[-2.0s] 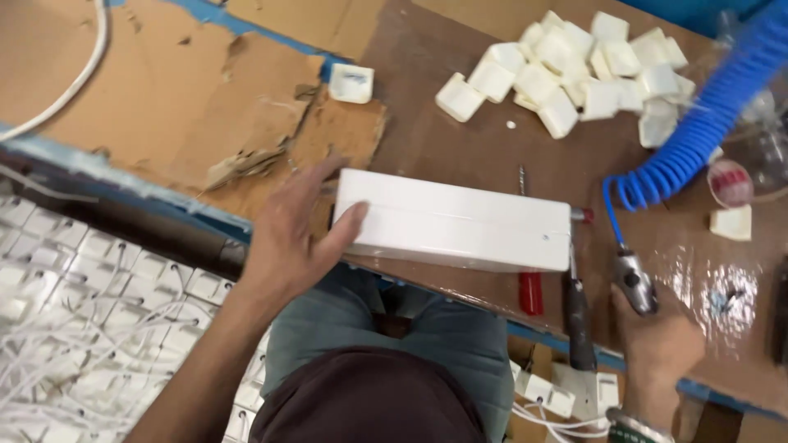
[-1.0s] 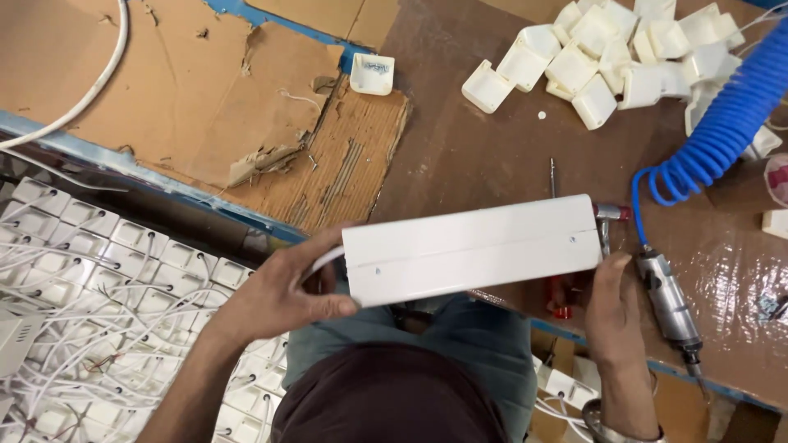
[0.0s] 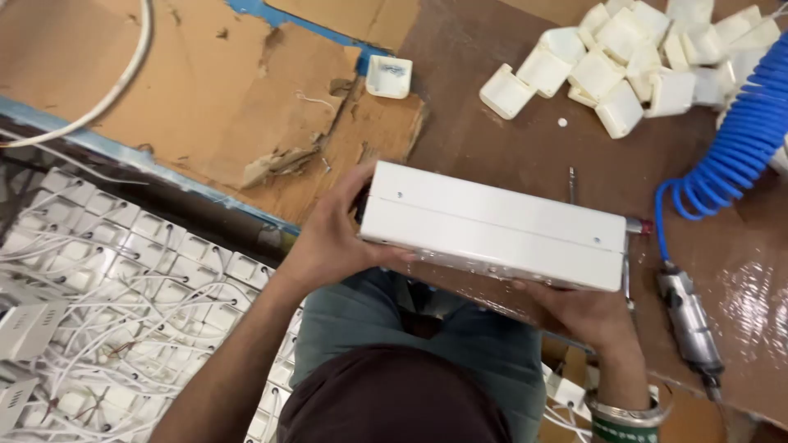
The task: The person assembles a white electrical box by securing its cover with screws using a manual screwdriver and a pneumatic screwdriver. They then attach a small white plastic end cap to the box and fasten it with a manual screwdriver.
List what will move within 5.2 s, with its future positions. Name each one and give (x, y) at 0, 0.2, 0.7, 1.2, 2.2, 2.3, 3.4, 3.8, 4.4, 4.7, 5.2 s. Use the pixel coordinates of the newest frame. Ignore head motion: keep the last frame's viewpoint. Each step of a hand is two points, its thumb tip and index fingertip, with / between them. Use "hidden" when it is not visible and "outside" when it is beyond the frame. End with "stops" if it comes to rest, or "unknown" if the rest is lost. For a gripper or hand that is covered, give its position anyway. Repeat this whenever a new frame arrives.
white electrical box with cable: (492, 226) (485, 225) (487, 228) (494, 229) (495, 233) (495, 234) (489, 293) (468, 305) (493, 288) (496, 235) (492, 244)
left hand: (409, 258)/(384, 162) (406, 257)/(380, 163) (407, 257)/(383, 166) (411, 261)/(388, 166) (395, 190)/(395, 167) (383, 184)/(395, 166) (369, 285)/(379, 242) (363, 280)/(353, 257) (395, 308)/(375, 217) (402, 264)/(386, 175) (399, 270)/(384, 184)
right hand: (514, 285)/(532, 250) (511, 285)/(530, 253) (508, 284)/(531, 249) (512, 285)/(531, 254) (507, 286)/(529, 258) (507, 287)/(530, 257) (593, 321)/(566, 309) (565, 321)/(536, 318) (534, 343)/(553, 286) (520, 284)/(547, 245) (513, 291)/(540, 254)

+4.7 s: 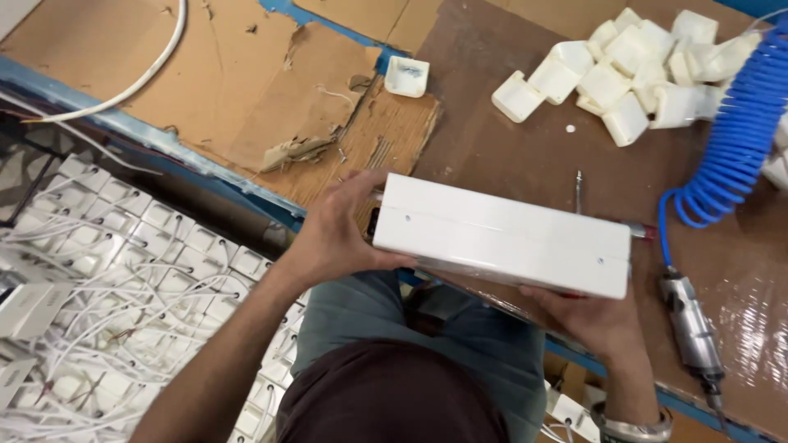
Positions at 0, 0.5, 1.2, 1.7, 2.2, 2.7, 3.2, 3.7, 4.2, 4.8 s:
white electrical box with cable: (502, 236) (503, 244) (506, 236) (493, 265) (537, 224) (504, 172) (480, 120) (510, 118) stops
small white plastic end cap: (517, 97) (517, 97) (517, 97) (517, 97) (517, 97) (517, 97) (517, 97) (557, 160) (501, 297) (435, 237)
left hand: (410, 262)/(397, 175) (406, 268)/(395, 184) (382, 288)/(387, 183) (408, 265)/(394, 223) (438, 254)/(477, 278) (442, 232)/(515, 277) (425, 200)/(505, 227) (472, 261)/(472, 251) (480, 268)/(482, 254) (430, 224)/(426, 205)
right hand: (525, 289)/(552, 251) (518, 295)/(546, 259) (538, 277)/(560, 239) (566, 264)/(579, 235) (600, 136)/(621, 137) (472, 181)/(547, 107) (506, 172)/(520, 131) (548, 181)/(556, 182) (511, 308)/(518, 302) (427, 266)/(444, 232)

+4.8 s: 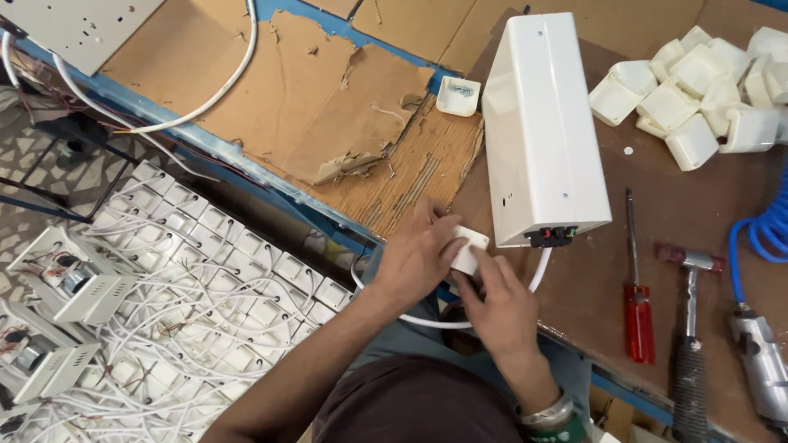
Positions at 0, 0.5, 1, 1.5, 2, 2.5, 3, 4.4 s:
small white plastic end cap: (467, 250) (458, 243) (455, 242) (457, 242) (453, 246) (454, 241) (454, 239) (489, 308)
left hand: (462, 237)/(459, 218) (396, 179)/(391, 176) (440, 216)/(430, 210) (468, 229)/(477, 213) (379, 170)/(379, 162) (389, 174)/(386, 169) (413, 204)/(410, 197) (472, 330)/(486, 272)
right hand: (458, 279)/(476, 246) (463, 271)/(465, 247) (461, 270)/(463, 245) (463, 269)/(465, 246) (460, 273)/(462, 249) (460, 268)/(463, 244) (461, 265)/(463, 241) (500, 315)/(500, 295)

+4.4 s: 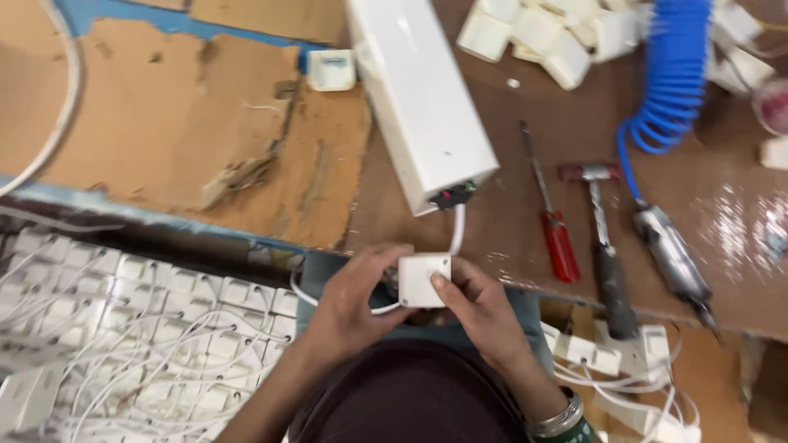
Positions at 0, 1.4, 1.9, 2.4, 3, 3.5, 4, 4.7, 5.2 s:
small white plastic end cap: (424, 281) (451, 274) (439, 245) (451, 230) (441, 212) (440, 210) (433, 209) stops
red-handled manual screwdriver: (549, 212) (546, 228) (522, 346) (535, 336) (528, 325) (524, 331) (517, 331) (520, 323) (515, 321)
left hand: (412, 307)/(406, 249) (428, 272)/(450, 276) (427, 243)/(449, 248) (452, 238)/(454, 241) (445, 218)/(449, 233) (444, 231)/(457, 234) (492, 265)/(500, 271) (485, 255)/(502, 256) (479, 253)/(497, 253)
right hand: (438, 282)/(436, 262) (541, 267)/(560, 247) (535, 382)/(536, 354) (536, 369)/(553, 339) (532, 358)/(538, 332) (547, 343)/(520, 371) (545, 360)/(508, 351) (551, 359)/(509, 363) (518, 359)/(518, 339)

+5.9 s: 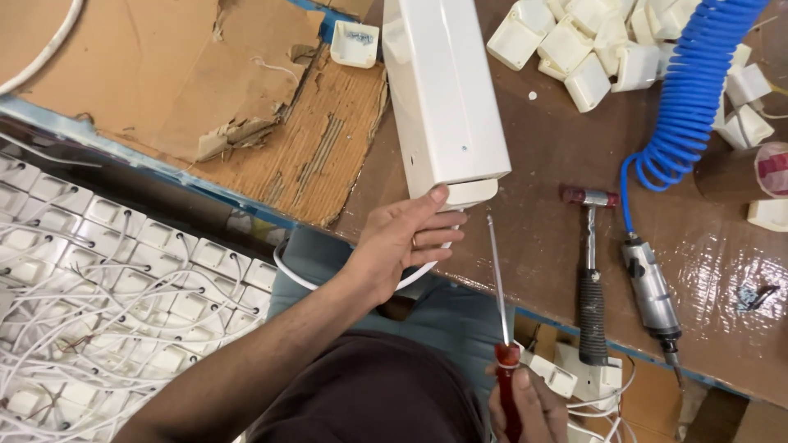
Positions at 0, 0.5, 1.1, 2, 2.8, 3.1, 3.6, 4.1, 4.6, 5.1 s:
white electrical box with cable: (446, 94) (446, 94) (446, 94) (446, 94) (446, 94) (441, 75) (429, 81) (425, 81) (423, 86) (432, 96)
red-handled manual screwdriver: (506, 341) (463, 323) (467, 324) (467, 328) (468, 329) (459, 316) (503, 319) (492, 323) (486, 329) (492, 336)
left hand: (437, 193)/(451, 209) (443, 199)/(454, 215) (441, 209)/(446, 216) (434, 210)/(446, 219) (433, 224)/(424, 226) outside outside outside outside outside
right hand: (524, 369)/(490, 370) (467, 352)/(462, 347) (465, 349)/(455, 345) (477, 345)/(451, 351) (486, 333)/(454, 346) (462, 338)/(464, 331) (519, 332)/(508, 337) (513, 332)/(502, 349) (502, 344)/(487, 348) (502, 360)/(497, 349)

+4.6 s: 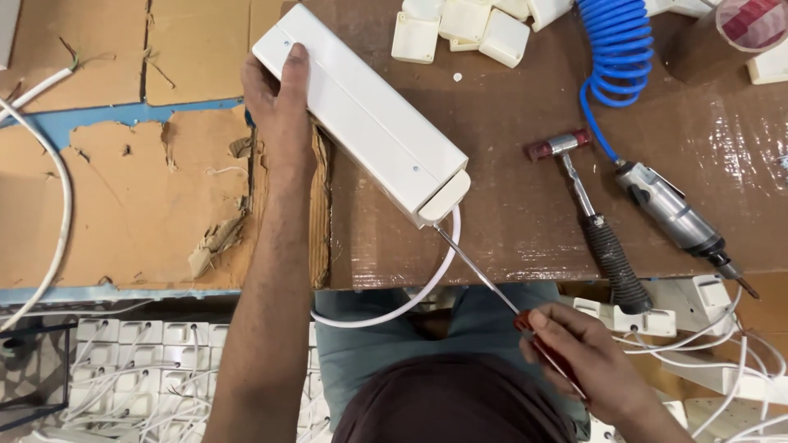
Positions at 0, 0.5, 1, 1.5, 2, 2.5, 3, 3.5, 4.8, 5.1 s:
red-handled manual screwdriver: (518, 314) (533, 314) (522, 314) (524, 321) (532, 307) (520, 315) (517, 317) (529, 318) (576, 282) (575, 297)
left hand: (296, 52)/(281, 43) (301, 57)/(293, 56) (299, 56)/(284, 45) (299, 59)/(285, 47) (297, 56)/(281, 45) (298, 56)/(283, 44) (294, 56)/(280, 44) (294, 57)/(282, 46) (294, 61)/(261, 42) (439, 162)/(453, 150)
right hand: (538, 323)/(529, 331) (551, 336)/(545, 325) (548, 332)/(530, 335) (538, 336)/(535, 330) (534, 333)/(545, 310) (537, 325)/(536, 326) (540, 316)/(522, 342) (540, 321)/(534, 334) (584, 309)/(598, 276) (588, 323)/(595, 289)

